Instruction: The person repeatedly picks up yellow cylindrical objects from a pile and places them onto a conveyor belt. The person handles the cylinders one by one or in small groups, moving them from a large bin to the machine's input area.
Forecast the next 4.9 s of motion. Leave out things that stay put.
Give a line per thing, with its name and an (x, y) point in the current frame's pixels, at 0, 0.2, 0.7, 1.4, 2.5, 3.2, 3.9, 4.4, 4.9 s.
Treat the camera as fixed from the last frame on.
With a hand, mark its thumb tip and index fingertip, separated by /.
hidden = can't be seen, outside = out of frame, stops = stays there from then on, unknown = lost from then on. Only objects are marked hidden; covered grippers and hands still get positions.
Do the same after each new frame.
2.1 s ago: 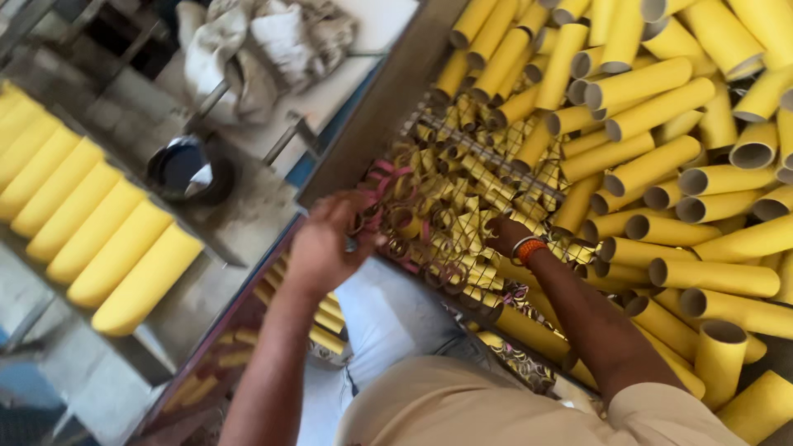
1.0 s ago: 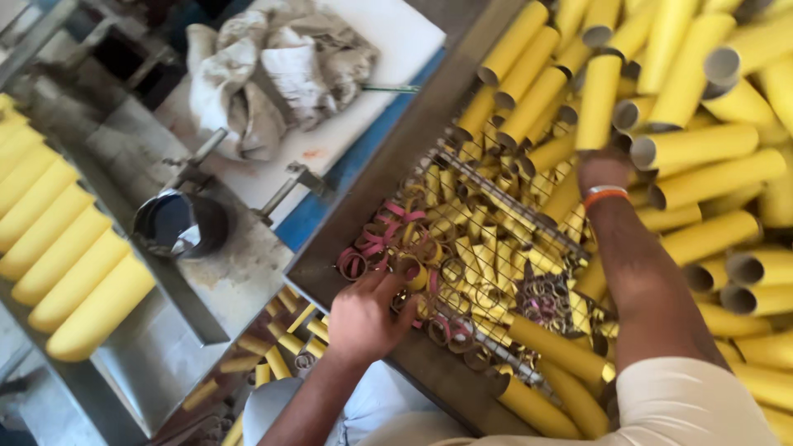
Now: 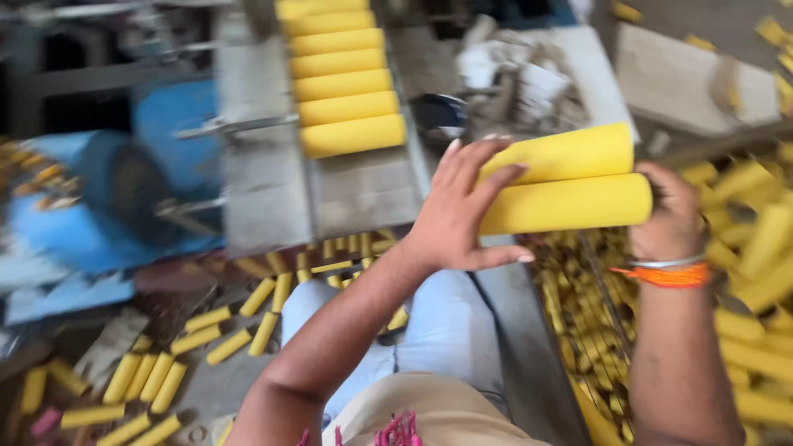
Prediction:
pair of yellow cardboard tubes: (564, 180) (439, 161) (371, 170) (337, 122) stops
pair of yellow cardboard tubes: hidden hidden hidden (720, 325) (565, 281) (492, 192) (350, 177) (343, 137) (343, 137)
left hand: (522, 256)/(511, 173) (435, 214)/(421, 157) (358, 208)/(345, 163) (588, 306)/(593, 280) (567, 292)/(566, 271) (471, 263)/(467, 189) (340, 233)/(335, 174) (584, 364)/(593, 341) (588, 361)/(587, 333)
right hand: (615, 181)/(616, 166) (481, 163)/(473, 148) (534, 210)/(537, 195) (700, 327)/(756, 338) (574, 306)/(571, 304) (532, 187)/(531, 180) (552, 336)/(553, 322) (656, 435)/(673, 416) (684, 404)/(684, 402)

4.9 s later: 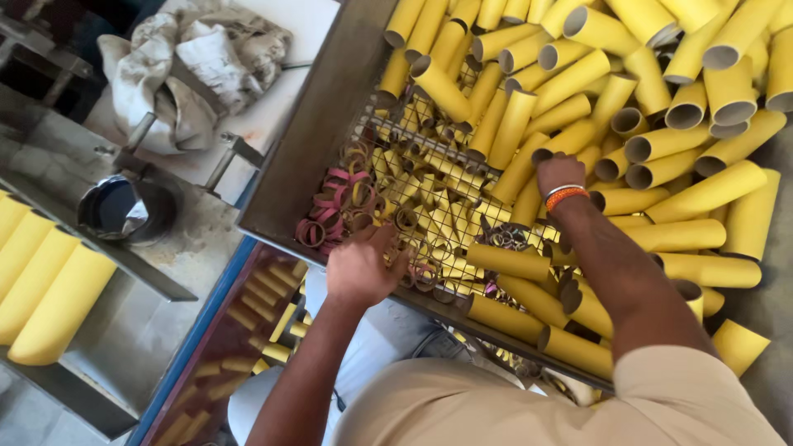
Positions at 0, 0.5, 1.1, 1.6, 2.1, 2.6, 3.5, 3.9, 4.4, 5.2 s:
pair of yellow cardboard tubes: (533, 180) (338, 166) (171, 325) (65, 313) stops
pair of yellow cardboard tubes: hidden hidden hidden hidden (569, 207) (431, 183) (152, 334) (62, 345) stops
pair of yellow cardboard tubes: hidden hidden hidden hidden hidden hidden hidden (542, 195) (542, 195) (520, 235)
left hand: (410, 252)/(392, 232) (305, 315)/(233, 265) (193, 373)/(137, 354) (288, 311)/(246, 274) (409, 295)/(390, 264) (394, 312)/(360, 262) (185, 372)/(121, 358) (363, 306)/(338, 265) (462, 283)/(449, 257) (448, 290)/(438, 269)
right hand: (549, 172)/(549, 170) (404, 132)/(394, 126) (198, 277)/(177, 277) (504, 269)/(495, 245) (556, 232)/(559, 223) (494, 151)/(483, 143) (231, 254)/(217, 253) (471, 268)/(466, 249) (565, 175)/(578, 162) (541, 219)/(538, 211)

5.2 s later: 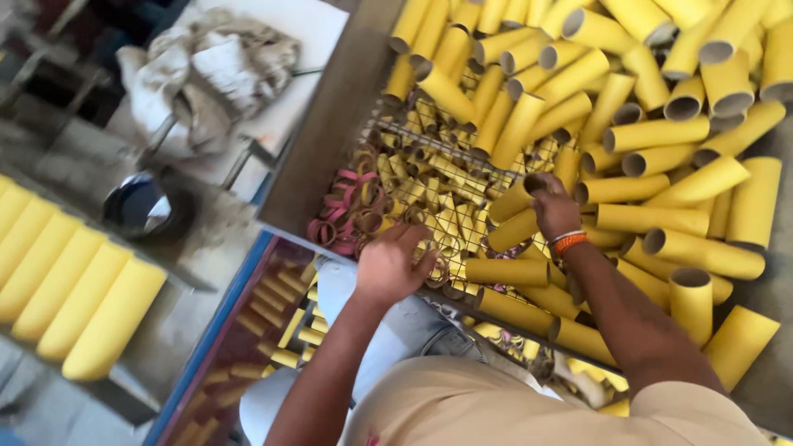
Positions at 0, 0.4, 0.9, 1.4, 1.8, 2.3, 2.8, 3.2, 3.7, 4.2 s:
pair of yellow cardboard tubes: (514, 214) (365, 141) (165, 303) (135, 330) (82, 323) stops
pair of yellow cardboard tubes: hidden hidden hidden hidden (368, 204) (415, 181) (427, 212) (225, 274) (147, 346) (86, 341)
left hand: (436, 253)/(427, 233) (318, 318)/(267, 281) (197, 349)/(136, 336) (193, 360)/(125, 342) (365, 251)/(345, 224) (370, 242)/(351, 228) (373, 237)/(355, 219) (325, 294)/(255, 247) (204, 357)/(143, 337) (243, 326)/(198, 298)
right hand: (535, 199)/(532, 190) (416, 107)/(416, 91) (150, 274)/(135, 264) (359, 225)/(356, 209) (426, 245)/(427, 206) (450, 178)/(450, 168) (470, 190)/(468, 194) (373, 150)/(363, 151) (182, 275)/(161, 275) (398, 240)/(390, 234)

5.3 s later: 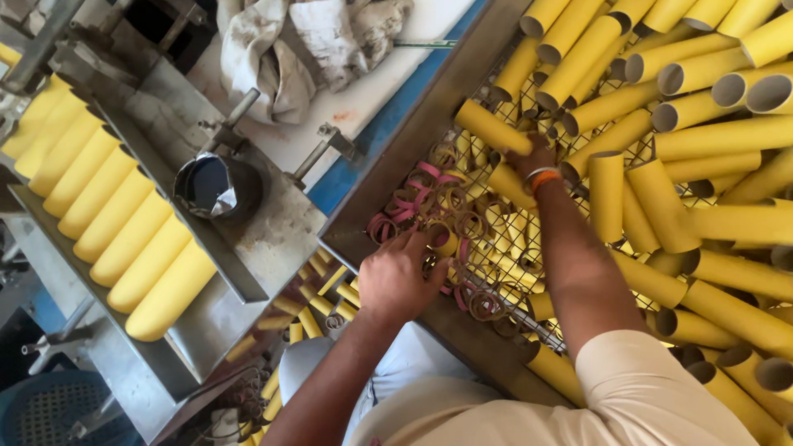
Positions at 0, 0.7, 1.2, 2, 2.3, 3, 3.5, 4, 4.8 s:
yellow cardboard tube: (493, 129) (519, 233) (487, 272) (219, 331) (172, 308) (114, 300) stops
yellow cardboard tube: (511, 186) hidden hidden (377, 328) (259, 287) (213, 313) (146, 301) stops
pair of yellow cardboard tubes: hidden hidden hidden hidden hidden hidden (465, 149) (451, 163) (211, 290)
left hand: (447, 262)/(430, 234) (448, 271)/(427, 253) (448, 275)/(428, 256) (306, 295)/(229, 249) (224, 292)/(183, 261) (241, 324)/(196, 288) (299, 322)/(261, 294) (293, 357)/(245, 332) (232, 337)/(178, 316)
right hand: (504, 153)/(528, 136) (548, 210)/(559, 197) (487, 240)/(495, 226) (334, 272)/(310, 211) (242, 239)/(234, 217) (371, 197)/(367, 184) (438, 198)/(430, 187) (509, 129)/(490, 122) (289, 210)/(278, 203)

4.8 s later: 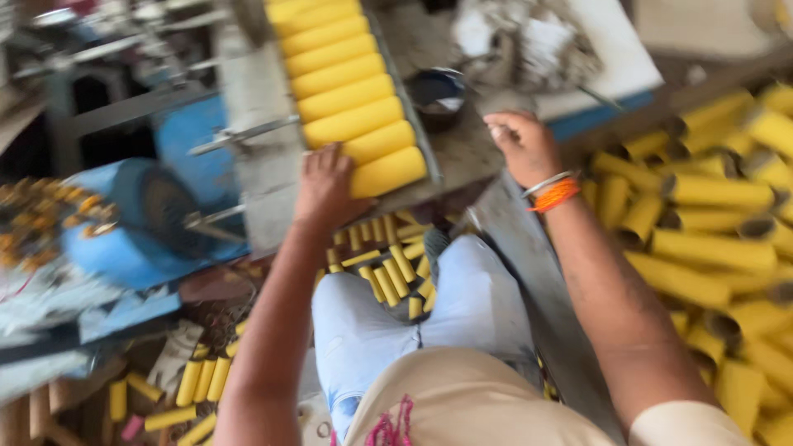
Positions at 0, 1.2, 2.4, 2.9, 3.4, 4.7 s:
pair of yellow cardboard tubes: (378, 159) (350, 120) stops
pair of yellow cardboard tubes: hidden (590, 216) (389, 157) (371, 166) (357, 121) (357, 121)
pair of yellow cardboard tubes: hidden hidden hidden hidden (582, 232) (578, 125)
left hand: (370, 202)/(348, 160) (569, 240)/(548, 215) (398, 201)/(371, 158) (365, 206)/(353, 168) (442, 244)/(435, 202) (434, 247)/(411, 193)
right hand: (496, 130)/(491, 120) (599, 205)/(592, 191) (422, 139)/(409, 126) (631, 208)/(636, 197) (560, 239)/(557, 224) (668, 105)/(668, 97)

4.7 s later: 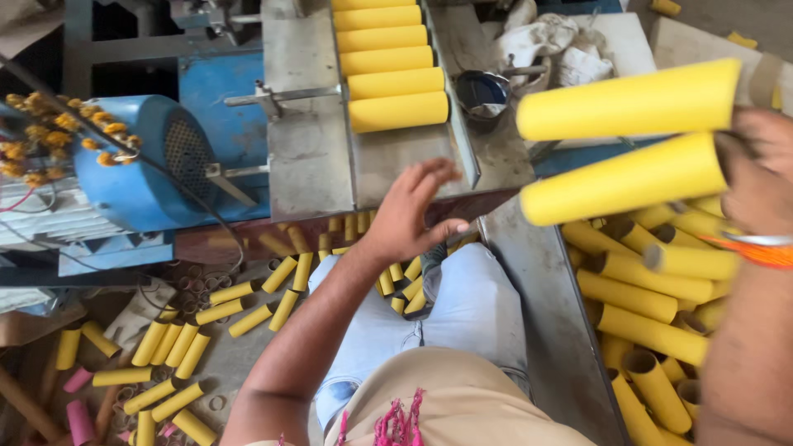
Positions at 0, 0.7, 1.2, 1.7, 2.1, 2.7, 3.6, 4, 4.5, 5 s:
pair of yellow cardboard tubes: (626, 139) (424, 153) (412, 140) (396, 107) stops
pair of yellow cardboard tubes: hidden hidden hidden hidden hidden (660, 233) (408, 139) (441, 130) (436, 100) (436, 100)
pair of yellow cardboard tubes: hidden hidden hidden hidden hidden hidden hidden (624, 284) (582, 258) (635, 249)
left hand: (467, 229)/(455, 172) (404, 198)/(407, 132) (442, 203)/(432, 148) (503, 277)/(502, 236) (486, 292)/(485, 252) (424, 206)/(416, 180) (386, 186)/(378, 140) (403, 171)/(392, 117) (441, 193)/(444, 155) (423, 197)/(415, 159)
right hand: (715, 136)/(716, 129) (556, 145)/(551, 131) (601, 239)/(611, 216) (542, 227)/(546, 212) (549, 216)/(557, 204) (706, 228)/(707, 211) (544, 143)/(545, 130) (673, 294)/(682, 286) (592, 255)/(645, 236) (683, 245)/(697, 230)

